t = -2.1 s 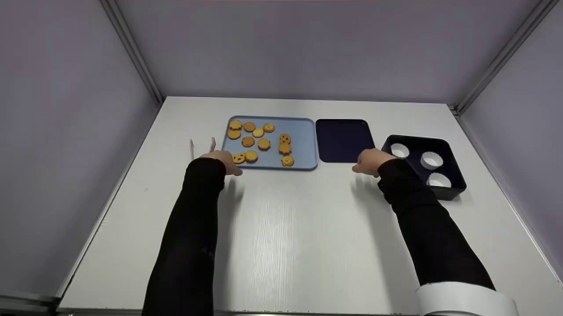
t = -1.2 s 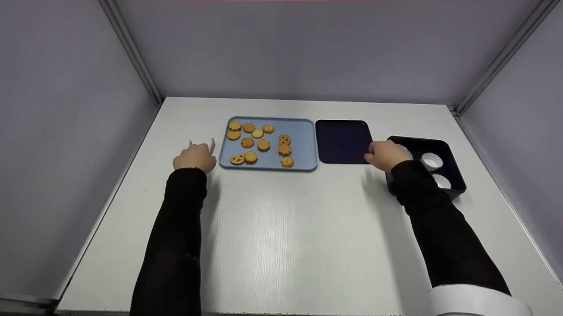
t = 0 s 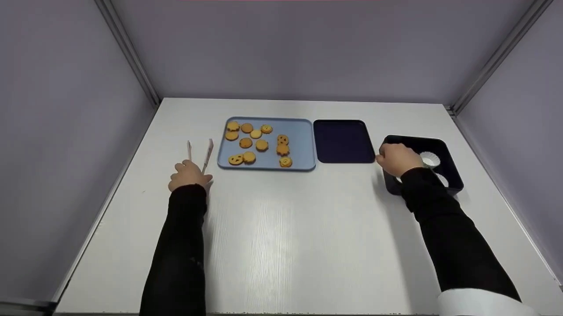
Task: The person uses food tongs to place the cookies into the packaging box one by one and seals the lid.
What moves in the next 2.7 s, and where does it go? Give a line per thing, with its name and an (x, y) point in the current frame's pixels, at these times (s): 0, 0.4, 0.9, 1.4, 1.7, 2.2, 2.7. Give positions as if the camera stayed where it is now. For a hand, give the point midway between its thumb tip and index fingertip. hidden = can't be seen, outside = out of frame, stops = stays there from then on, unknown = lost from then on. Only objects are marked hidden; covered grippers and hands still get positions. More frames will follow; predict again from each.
pink food tongs: (198, 162) (198, 161) (199, 161) (198, 163) (195, 155) (214, 143) (249, 130)
dark square box with paper cups: (421, 166) (421, 166) (421, 167) (420, 169) (420, 173) (405, 189) (365, 197)
left hand: (198, 173) (200, 176) (194, 178) (193, 180) (189, 173) (210, 160) (243, 149)
right hand: (378, 156) (382, 157) (389, 165) (393, 172) (391, 177) (373, 192) (337, 205)

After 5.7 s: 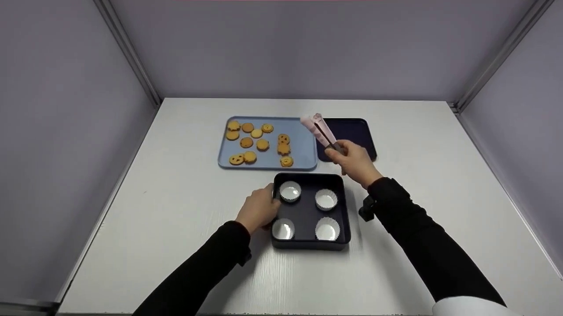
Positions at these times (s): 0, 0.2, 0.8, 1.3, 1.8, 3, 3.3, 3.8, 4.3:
pink food tongs: (324, 134) (318, 144) (303, 153) (297, 153) (293, 152) (316, 139) (319, 146) (331, 179) (335, 188)
flower-shaped cookie: (284, 149) (284, 149) (284, 149) (284, 149) (282, 148) (299, 133) (299, 142) (311, 183) (318, 194)
right hand: (326, 149) (323, 154) (312, 165) (305, 163) (301, 161) (329, 149) (329, 152) (344, 181) (351, 190)

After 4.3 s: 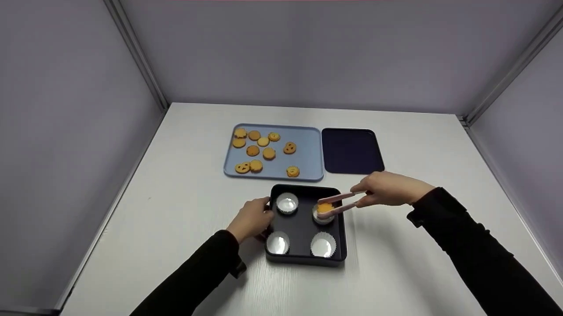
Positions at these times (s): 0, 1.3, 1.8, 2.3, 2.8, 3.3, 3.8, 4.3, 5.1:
pink food tongs: (343, 203) (325, 163) (309, 163) (308, 171) (308, 171) (312, 168) (311, 171) (308, 192) (307, 190)
round swirl cookie: (293, 171) (293, 171) (293, 171) (293, 171) (294, 170) (297, 166) (290, 169) (287, 193) (286, 201)
right hand: (360, 205) (338, 172) (319, 171) (317, 179) (318, 177) (325, 176) (325, 178) (325, 195) (321, 192)

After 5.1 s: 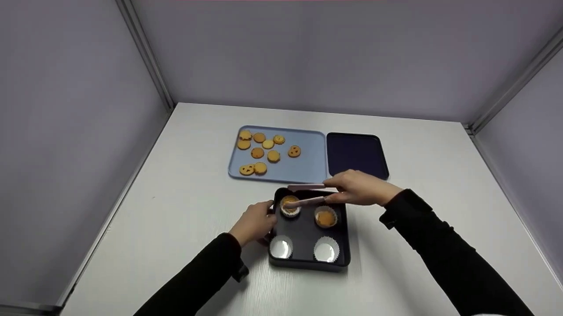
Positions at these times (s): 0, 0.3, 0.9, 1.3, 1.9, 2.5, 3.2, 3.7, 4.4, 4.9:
pink food tongs: (311, 194) (315, 169) (312, 156) (309, 157) (308, 154) (306, 155) (311, 158) (321, 161) (333, 182) (339, 212)
pretzel-shaped cookie: (294, 151) (294, 151) (294, 151) (294, 151) (294, 151) (294, 151) (296, 152) (301, 155) (307, 178) (312, 214)
right hand: (325, 196) (327, 174) (320, 164) (318, 163) (315, 163) (314, 164) (320, 167) (332, 170) (347, 186) (358, 215)

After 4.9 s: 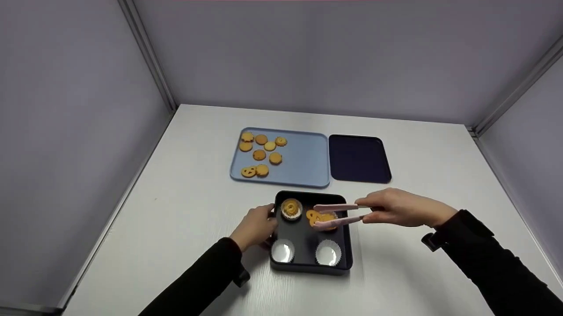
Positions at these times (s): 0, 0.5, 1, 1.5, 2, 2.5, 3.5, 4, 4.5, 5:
pink food tongs: (341, 215) (348, 236) (349, 241) (347, 239) (344, 228) (340, 216) (319, 172) (309, 161) (300, 156) (295, 159)
pretzel-shaped cookie: (314, 218) (324, 244) (327, 252) stops
right hand: (361, 219) (367, 238) (367, 242) (364, 239) (360, 227) (356, 217) (334, 178) (325, 172) (311, 160) (304, 166)

